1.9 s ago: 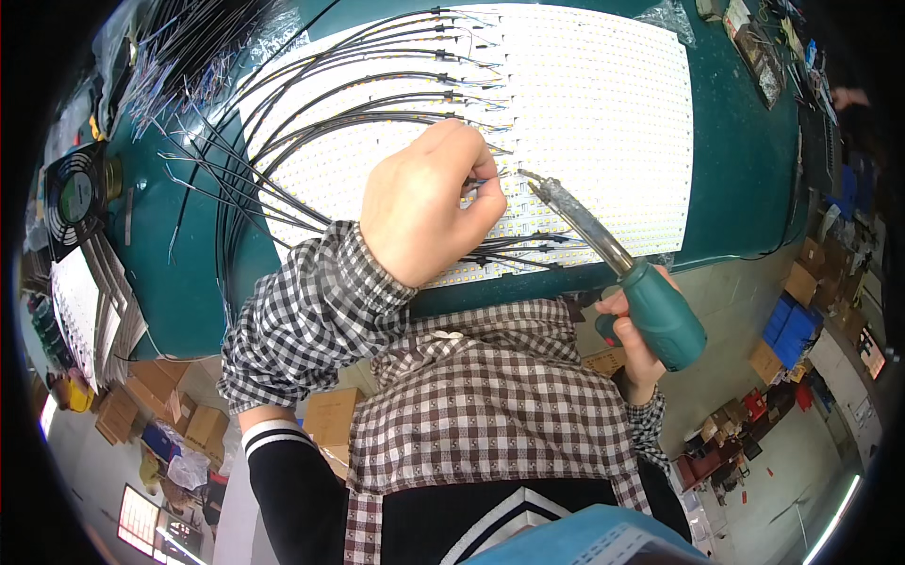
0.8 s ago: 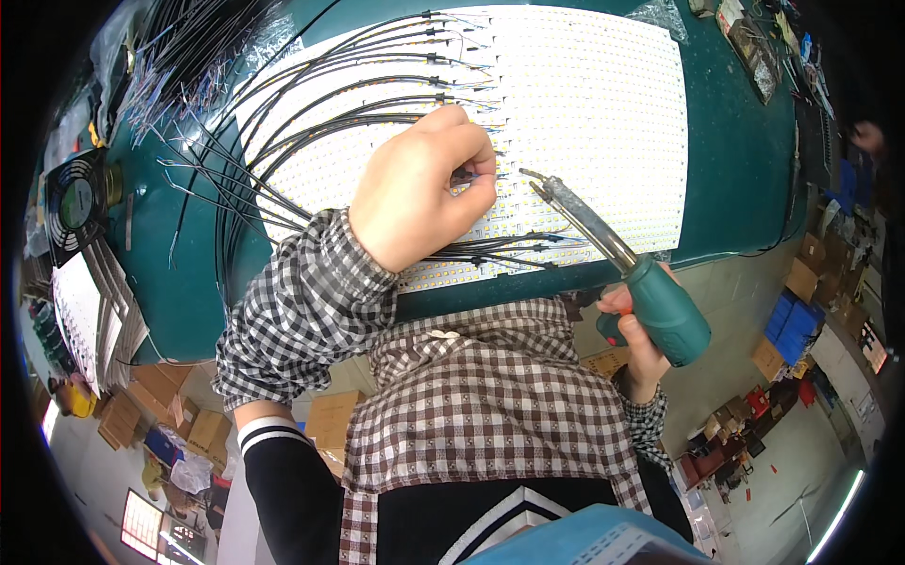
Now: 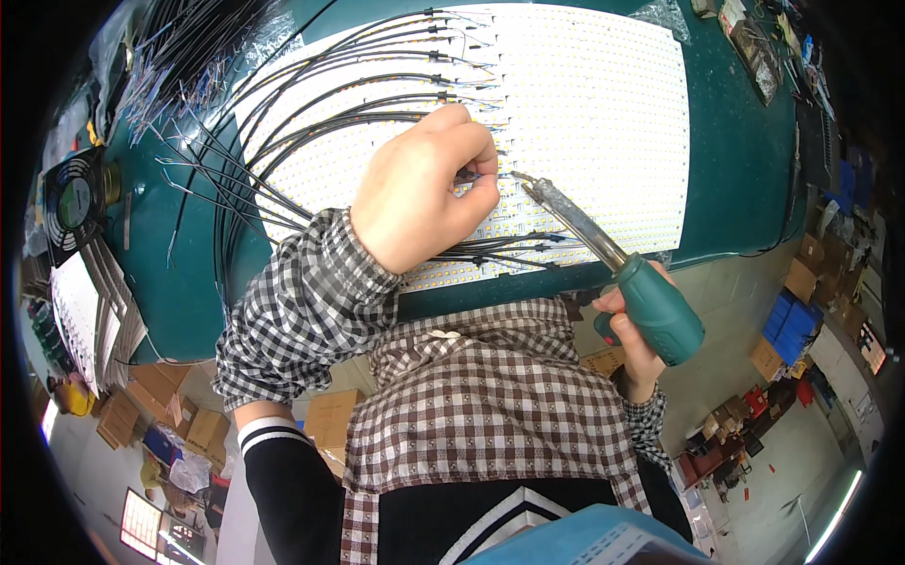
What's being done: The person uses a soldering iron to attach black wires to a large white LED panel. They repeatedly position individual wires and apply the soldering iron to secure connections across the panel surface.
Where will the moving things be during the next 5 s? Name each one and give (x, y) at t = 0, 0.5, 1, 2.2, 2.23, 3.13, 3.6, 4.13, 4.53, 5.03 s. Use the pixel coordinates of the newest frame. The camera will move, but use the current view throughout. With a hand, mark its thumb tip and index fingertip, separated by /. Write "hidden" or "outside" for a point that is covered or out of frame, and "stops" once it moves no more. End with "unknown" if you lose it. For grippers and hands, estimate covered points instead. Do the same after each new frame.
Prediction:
green soldering gun: (636, 275) (640, 276) (664, 272) (681, 277) (682, 278) (668, 279) (659, 282) (650, 285) (635, 288) (629, 288)
black cable: hidden hidden hidden (355, 241) (356, 240) (342, 238) (342, 234) (340, 224) stops
left hand: (476, 177)/(478, 172) (478, 177)/(477, 173) (393, 172)/(405, 149) (512, 228)/(518, 215) (513, 225)/(517, 214) (475, 197)/(474, 192) stops
right hand: (600, 319)/(631, 259) (606, 318)/(626, 264) (639, 308)/(637, 287) (658, 311)/(651, 288) (658, 311)/(651, 289) (644, 317)/(639, 287) (632, 321)/(654, 262) (621, 327)/(635, 271) (598, 328)/(618, 278) (595, 330)/(625, 272)

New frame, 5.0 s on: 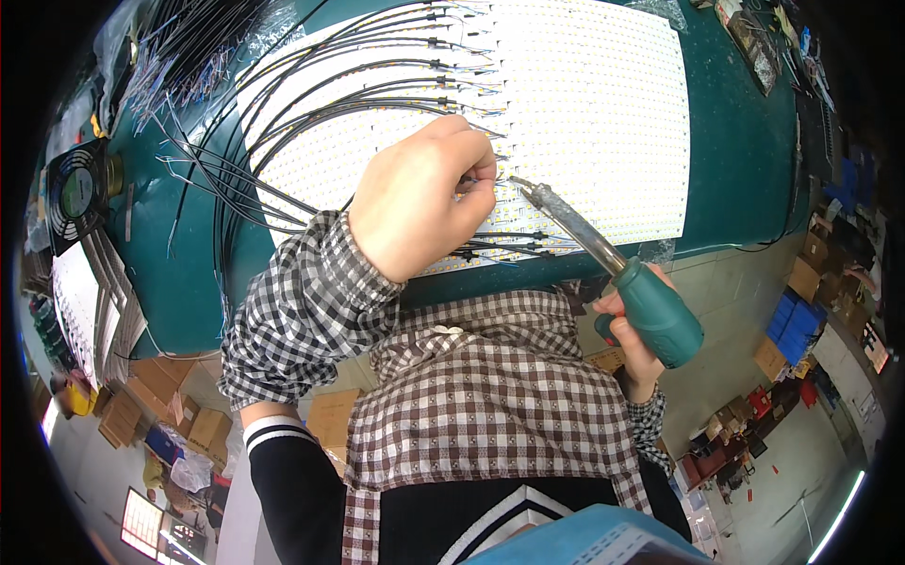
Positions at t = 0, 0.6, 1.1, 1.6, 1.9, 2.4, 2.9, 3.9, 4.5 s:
green soldering gun: (633, 280) (631, 279) (637, 279) (655, 274) (647, 277) (638, 280) (633, 278) (681, 281) (683, 275)
black cable: hidden hidden hidden hidden hidden hidden hidden (357, 225) (348, 204)
left hand: (477, 183)/(478, 177) (476, 183)/(476, 175) (476, 183)/(476, 175) (485, 188)/(481, 180) (485, 185)/(480, 178) (486, 185)/(478, 178) (486, 185)/(478, 178) (498, 235)/(506, 223) (496, 218)/(507, 204)
right hand: (600, 323)/(629, 264) (598, 321)/(626, 263) (604, 323)/(627, 268) (626, 313)/(646, 255) (614, 319)/(636, 258) (603, 321)/(631, 265) (601, 320)/(626, 263) (658, 313)/(651, 288) (659, 311)/(659, 275)

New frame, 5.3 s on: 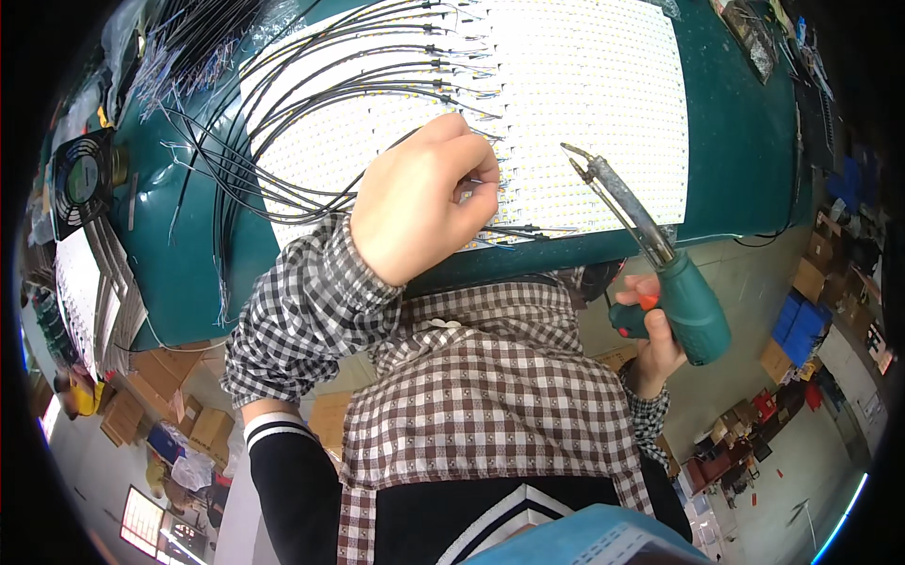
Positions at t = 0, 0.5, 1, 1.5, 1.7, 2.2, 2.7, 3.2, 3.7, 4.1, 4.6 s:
green soldering gun: (676, 271) (656, 282) (634, 285) (630, 285) (629, 284) (637, 283) (646, 280) (643, 284) (639, 283) (634, 283) (631, 282)
right hand: (645, 312)/(665, 254) (629, 324)/(641, 266) (602, 326)/(624, 270) (597, 326)/(623, 268) (596, 325)/(622, 267) (603, 323)/(625, 265) (615, 319)/(638, 259) (612, 323)/(633, 264) (611, 326)/(622, 274) (602, 325)/(620, 273) (597, 322)/(618, 271)

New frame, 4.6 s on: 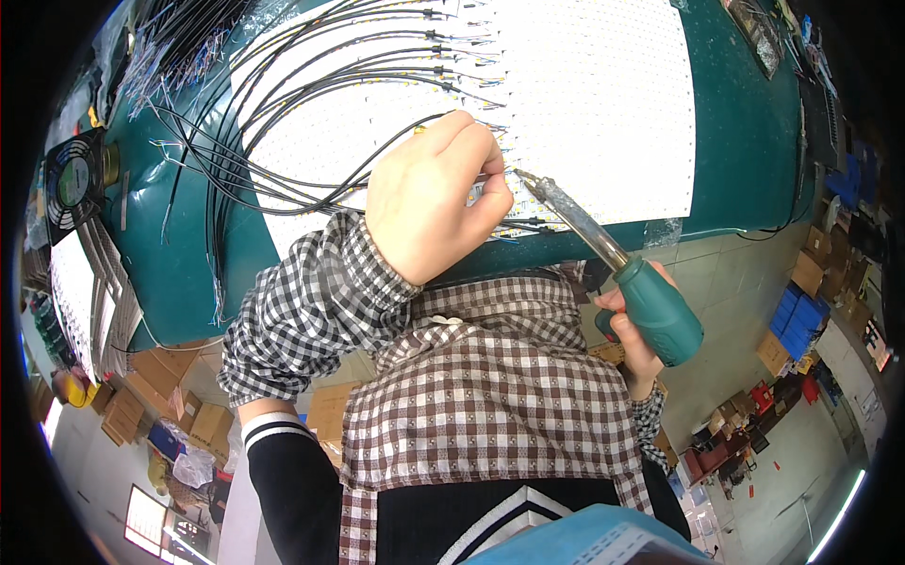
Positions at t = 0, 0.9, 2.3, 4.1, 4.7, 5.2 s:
green soldering gun: (635, 277) (675, 274) (674, 271) (630, 285) (637, 285) (651, 278)
black cable: hidden (338, 208) (331, 196) (321, 179) stops
left hand: (490, 173)/(485, 170) (498, 229)/(511, 217) (472, 193)/(473, 187) (485, 185)/(484, 180) (485, 185)/(484, 181) (463, 216)/(499, 190)
right hand: (601, 317)/(622, 265) (648, 313)/(643, 285) (648, 309)/(645, 275) (601, 327)/(627, 269) (603, 326)/(628, 268) (619, 320)/(639, 260)

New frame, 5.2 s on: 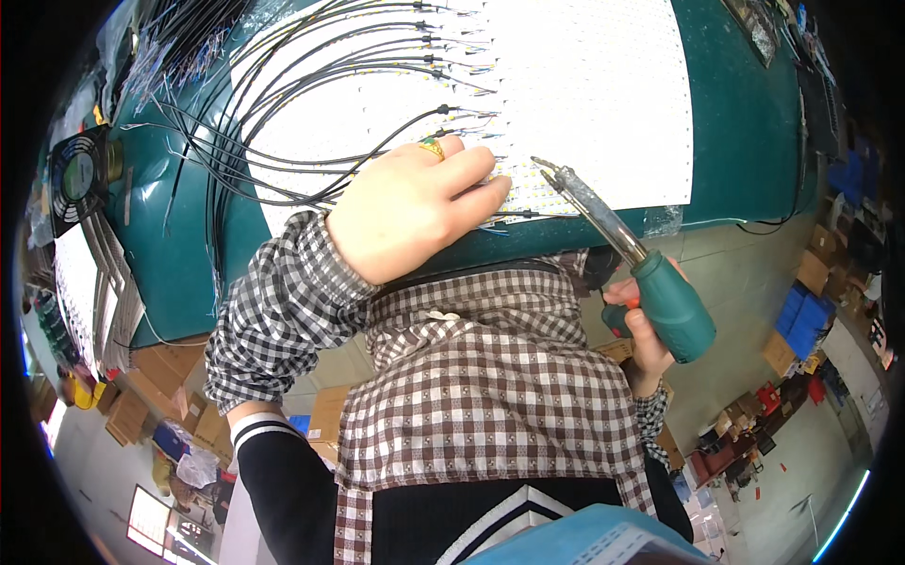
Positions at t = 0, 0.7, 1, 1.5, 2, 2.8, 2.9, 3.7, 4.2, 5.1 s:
green soldering gun: (652, 271) (653, 272) (651, 269) (652, 271) (654, 272) (653, 271) (652, 271) (653, 259) (655, 266) (632, 276)
black cable: (317, 172) (318, 173) (318, 170) (316, 169) (317, 172) (317, 166) (318, 167) (314, 154) stops
left hand: (458, 210)/(494, 182) (447, 205)/(492, 184) (451, 200)/(490, 182) (466, 195)/(491, 181) (454, 207)/(491, 185) (464, 210)/(487, 180) (461, 209)/(490, 179) (460, 177)/(481, 163) (482, 172)/(478, 167) (488, 176)/(481, 170)
right hand: (619, 314)/(639, 253) (620, 313)/(635, 258) (621, 311)/(632, 258) (623, 311)/(631, 266) (624, 311)/(635, 262) (624, 311)/(629, 264) (624, 310)/(630, 263) (623, 299)/(632, 248) (625, 308)/(649, 249) (600, 316)/(626, 258)

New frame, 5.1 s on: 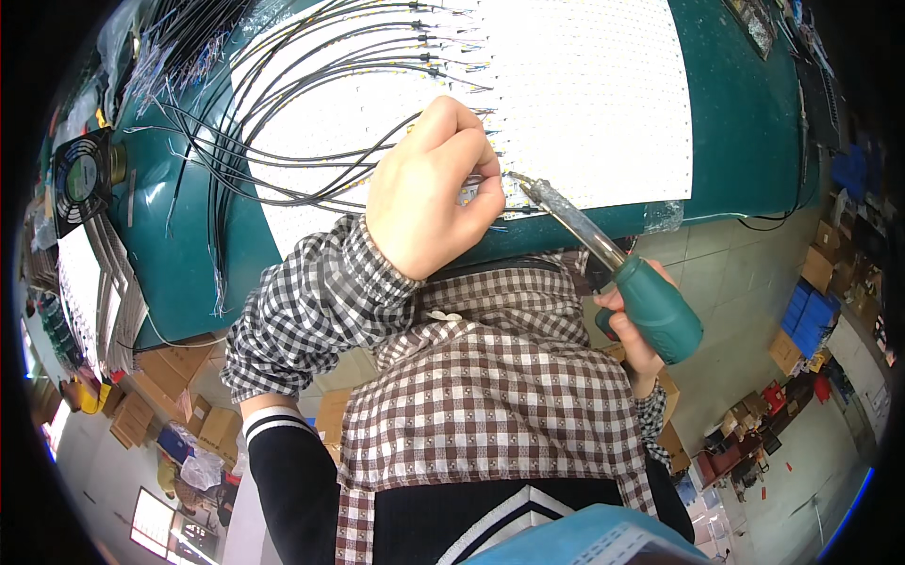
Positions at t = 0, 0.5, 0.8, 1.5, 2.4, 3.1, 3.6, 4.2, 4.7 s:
green soldering gun: (633, 277) (633, 278) (642, 275) (678, 261) (670, 266) (634, 283) (629, 283) (637, 282) (654, 278)
right hand: (601, 318)/(627, 259) (602, 318)/(628, 259) (611, 321)/(628, 262) (656, 294)/(649, 266) (644, 308)/(652, 256) (605, 323)/(626, 269) (599, 324)/(625, 266) (606, 323)/(624, 270) (623, 319)/(642, 261)

